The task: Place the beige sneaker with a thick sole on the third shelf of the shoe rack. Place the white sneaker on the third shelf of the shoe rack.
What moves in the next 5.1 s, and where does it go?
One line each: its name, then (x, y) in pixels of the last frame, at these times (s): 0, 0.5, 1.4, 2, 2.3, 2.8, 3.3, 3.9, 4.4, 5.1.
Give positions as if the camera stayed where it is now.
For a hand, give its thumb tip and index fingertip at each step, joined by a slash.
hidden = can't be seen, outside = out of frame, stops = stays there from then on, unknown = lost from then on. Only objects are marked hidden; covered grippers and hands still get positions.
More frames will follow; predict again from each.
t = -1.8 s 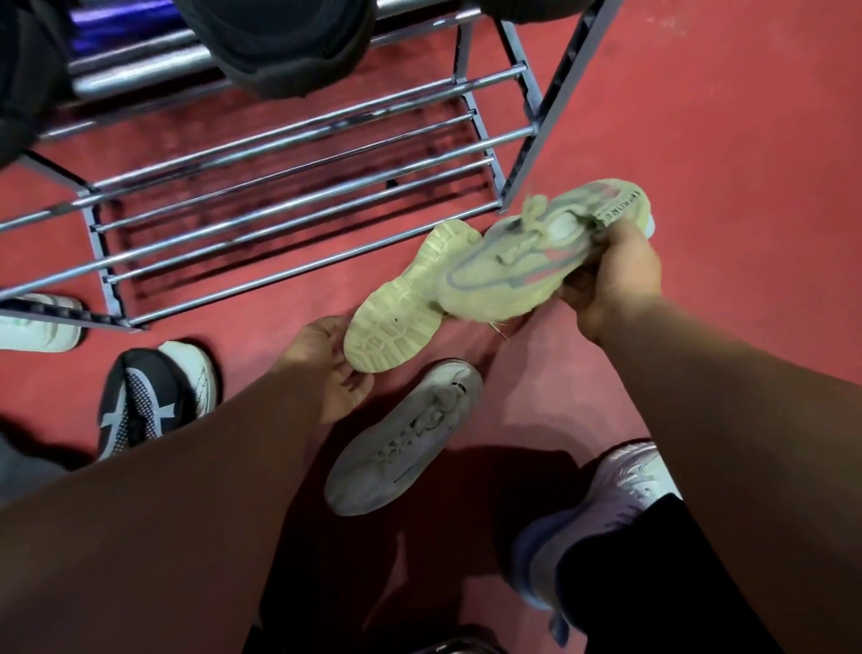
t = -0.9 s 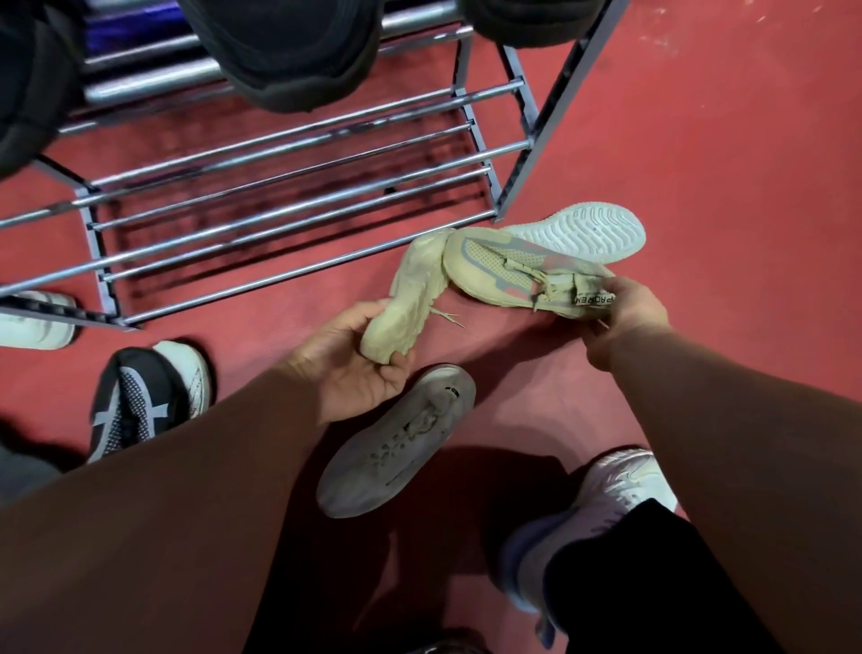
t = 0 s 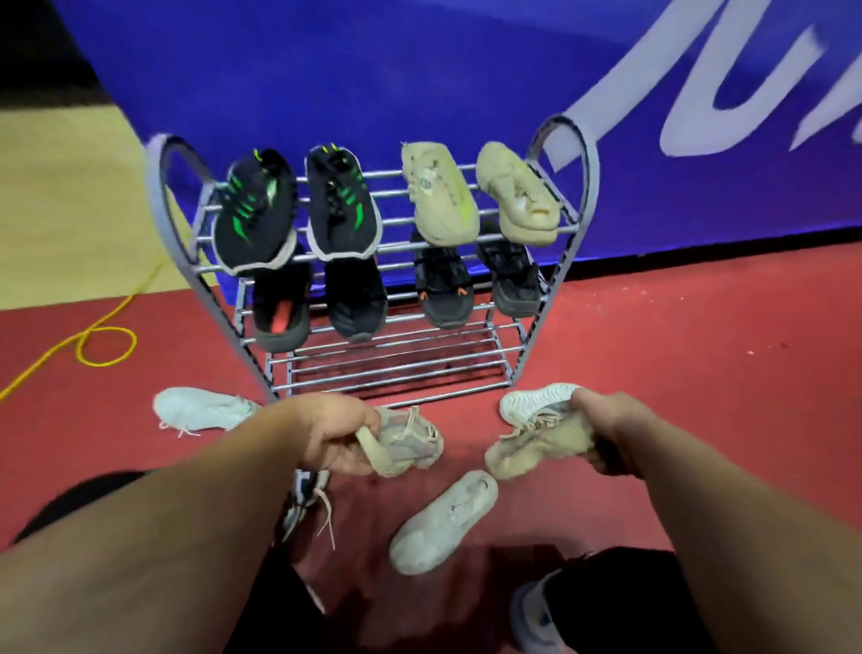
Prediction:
beige thick-soled sneaker: (401, 441) (294, 456) (303, 367) (302, 372) (301, 370) (309, 359) stops
beige thick-soled sneaker: (541, 442) (451, 407) (395, 370) (363, 367) (356, 361) stops
white sneaker: (443, 523) (443, 523) (443, 523) (443, 523) (443, 523) (443, 523) (443, 523) (446, 498) (431, 450) (432, 445)
left hand: (374, 439)/(389, 440) (278, 461)/(296, 457) (308, 379)/(316, 379) (310, 402)/(315, 398) (308, 390)/(316, 393) (376, 462)/(377, 468) (404, 507)/(412, 516) (422, 499)/(419, 503) (413, 459)/(411, 463) (411, 453)/(410, 455)
right hand: (573, 410)/(578, 429) (480, 403)/(476, 419) (401, 393)/(403, 389) (358, 376)/(369, 381) (356, 377)/(361, 376) (462, 437)/(452, 437) (490, 474)/(489, 471) (489, 459)/(485, 459) (503, 403)/(503, 408) (503, 398)/(502, 410)

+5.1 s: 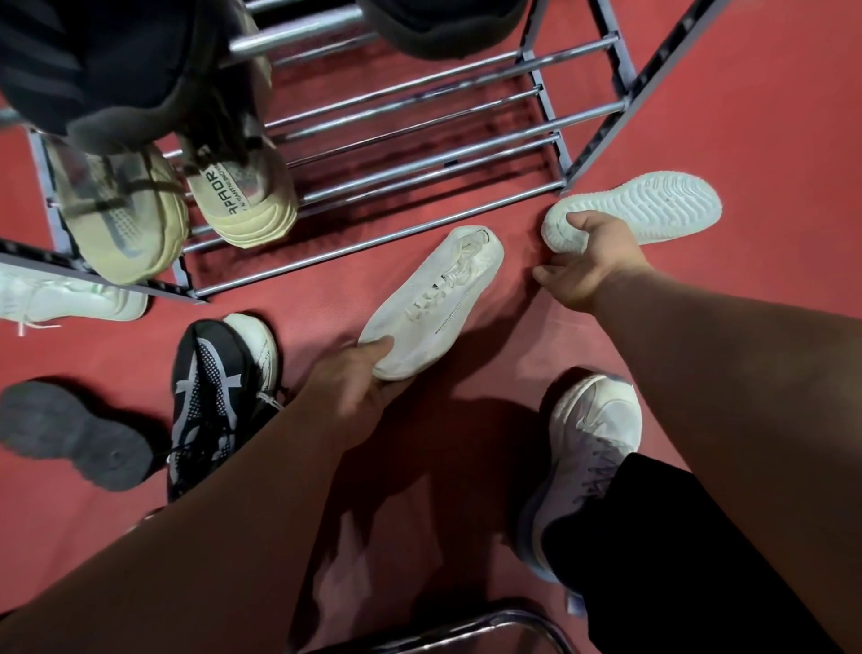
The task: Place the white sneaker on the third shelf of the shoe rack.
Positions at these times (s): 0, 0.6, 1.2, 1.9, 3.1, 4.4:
white sneaker: (432, 303) (432, 302) (429, 339) (429, 333) (614, 394) (452, 108)
white sneaker: (633, 212) (593, 262) (496, 293) (510, 285) outside (641, 100)
left hand: (397, 341)/(397, 336) (400, 343)/(395, 342) (404, 397)/(402, 383) (415, 387)/(414, 378) (665, 541)/(725, 607) (474, 130)/(477, 131)
right hand: (561, 223)/(551, 239) (521, 331)/(519, 319) (502, 328)/(504, 339) (484, 327)/(488, 348) unknown

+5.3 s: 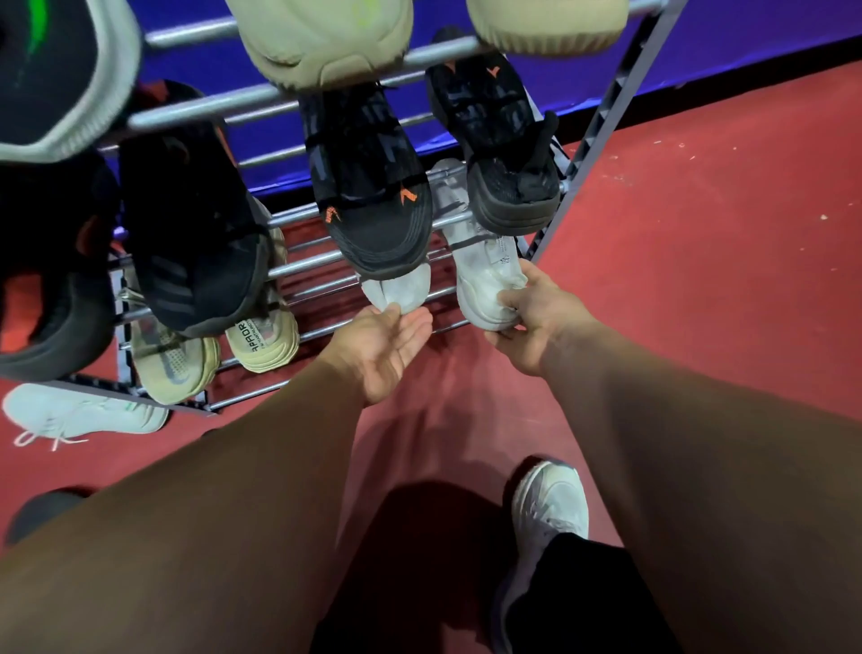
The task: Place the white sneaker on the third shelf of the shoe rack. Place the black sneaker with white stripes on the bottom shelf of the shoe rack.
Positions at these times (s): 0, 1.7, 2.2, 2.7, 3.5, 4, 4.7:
white sneaker: (482, 263) (481, 245) stops
black sneaker with white stripes: (47, 515) (47, 515) (47, 515) (47, 515) (47, 515) (47, 515) (37, 555)
left hand: (397, 311)/(406, 308) (354, 389)/(348, 385) (15, 616)/(8, 593) outside outside (69, 577)/(71, 579) (79, 562)/(85, 576)

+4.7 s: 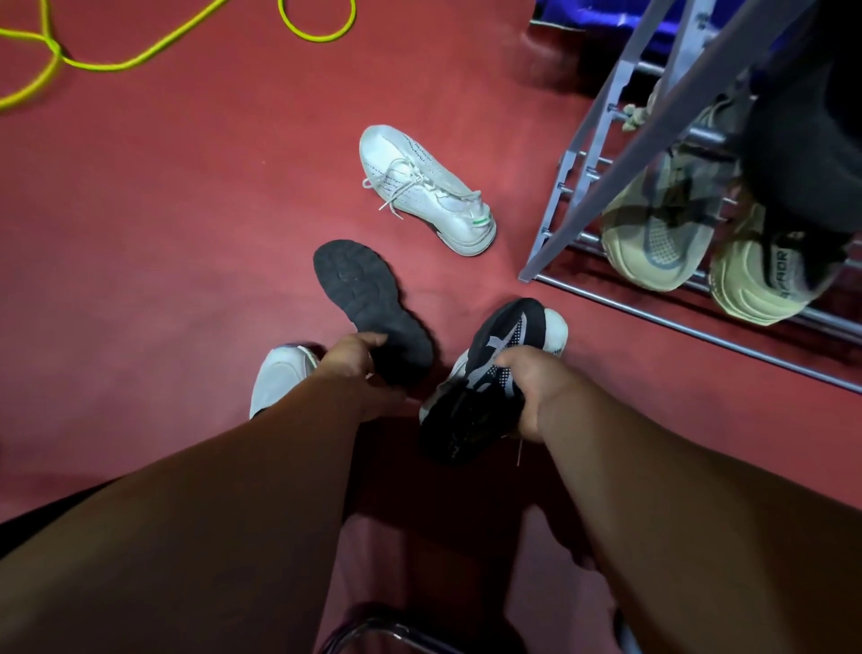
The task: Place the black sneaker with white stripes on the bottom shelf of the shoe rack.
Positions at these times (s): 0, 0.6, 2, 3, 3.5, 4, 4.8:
black sneaker with white stripes: (373, 310) (378, 304) (420, 300) outside outside (636, 469) (595, 344)
black sneaker with white stripes: (482, 380) (465, 360) (483, 391) outside outside (849, 495) (706, 360)
left hand: (401, 344)/(401, 360) (413, 333)/(416, 342) (425, 352)/(438, 362) unknown
right hand: (490, 365)/(488, 371) (486, 327)/(483, 334) (530, 363)/(520, 350) unknown

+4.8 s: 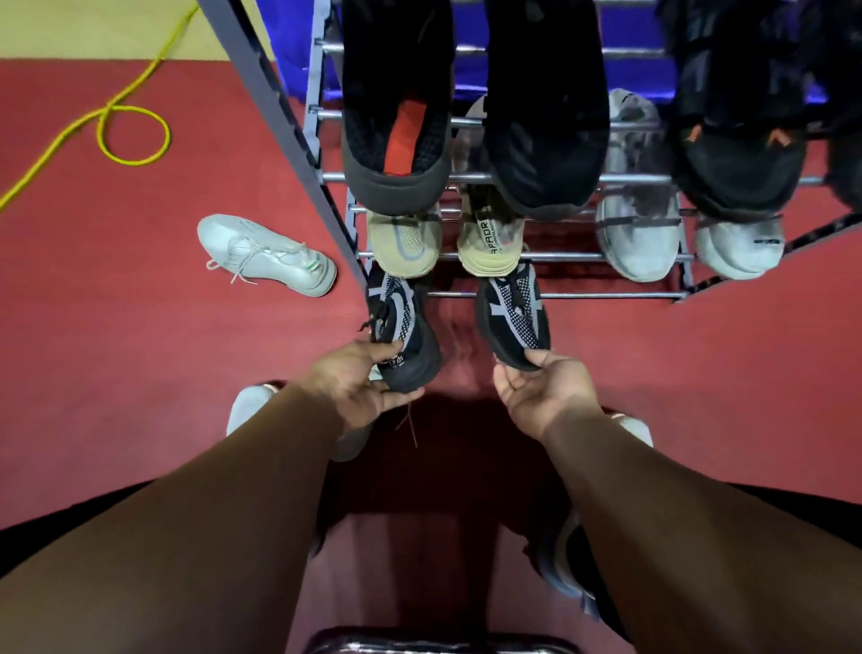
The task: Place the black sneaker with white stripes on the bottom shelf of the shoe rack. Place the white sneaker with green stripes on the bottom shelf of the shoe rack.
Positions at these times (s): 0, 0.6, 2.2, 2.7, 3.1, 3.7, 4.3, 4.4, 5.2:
black sneaker with white stripes: (401, 330) (402, 339) (398, 288) stops
black sneaker with white stripes: (513, 313) (474, 286) stops
white sneaker with green stripes: (353, 434) (353, 434) (353, 434) (359, 366) (356, 361) (349, 379) (364, 374) (365, 375) (447, 407)
white sneaker with green stripes: (267, 255) (267, 255) (267, 255) (267, 255) (267, 255) (267, 255) (267, 255) (255, 247) (324, 331)
left hand: (410, 349)/(412, 339) (410, 362)/(406, 350) (337, 398)/(337, 413) (338, 416)/(340, 408) (329, 408)/(329, 407) (297, 347)/(299, 356) (308, 288)/(302, 252) (309, 276)/(301, 238) (332, 369)/(328, 369)
right hand: (519, 362)/(515, 342) (459, 353)/(452, 356) (410, 386)/(405, 392) (415, 385)/(410, 392) (421, 384)/(418, 389) (409, 380)/(403, 400) (405, 420)/(406, 411) (405, 420)/(406, 409) (502, 418)/(511, 417)

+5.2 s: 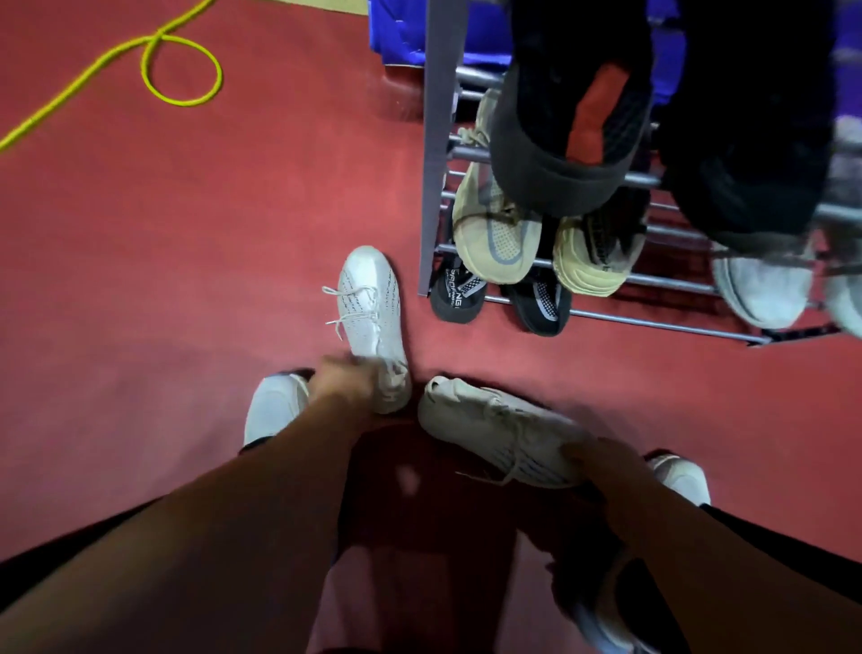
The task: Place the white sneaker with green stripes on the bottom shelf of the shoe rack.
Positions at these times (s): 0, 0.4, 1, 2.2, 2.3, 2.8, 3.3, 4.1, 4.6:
white sneaker with green stripes: (505, 432) (517, 409) (532, 439) outside outside outside (778, 373) (763, 332) (763, 332)
white sneaker with green stripes: (372, 324) (371, 312) (380, 384) outside outside (768, 460) (700, 358) (666, 340) (728, 316)
left hand: (378, 370)/(371, 367) (404, 359)/(406, 367) (381, 374)/(379, 392) outside outside (768, 461)/(783, 481) (678, 387)/(680, 392) (672, 374)/(659, 374) (683, 359)/(647, 367)
right hand: (561, 451)/(567, 451) (574, 394)/(569, 403) (600, 456)/(589, 446) outside outside outside (801, 429)/(781, 415) (740, 407)/(720, 395) (760, 419)/(730, 406)

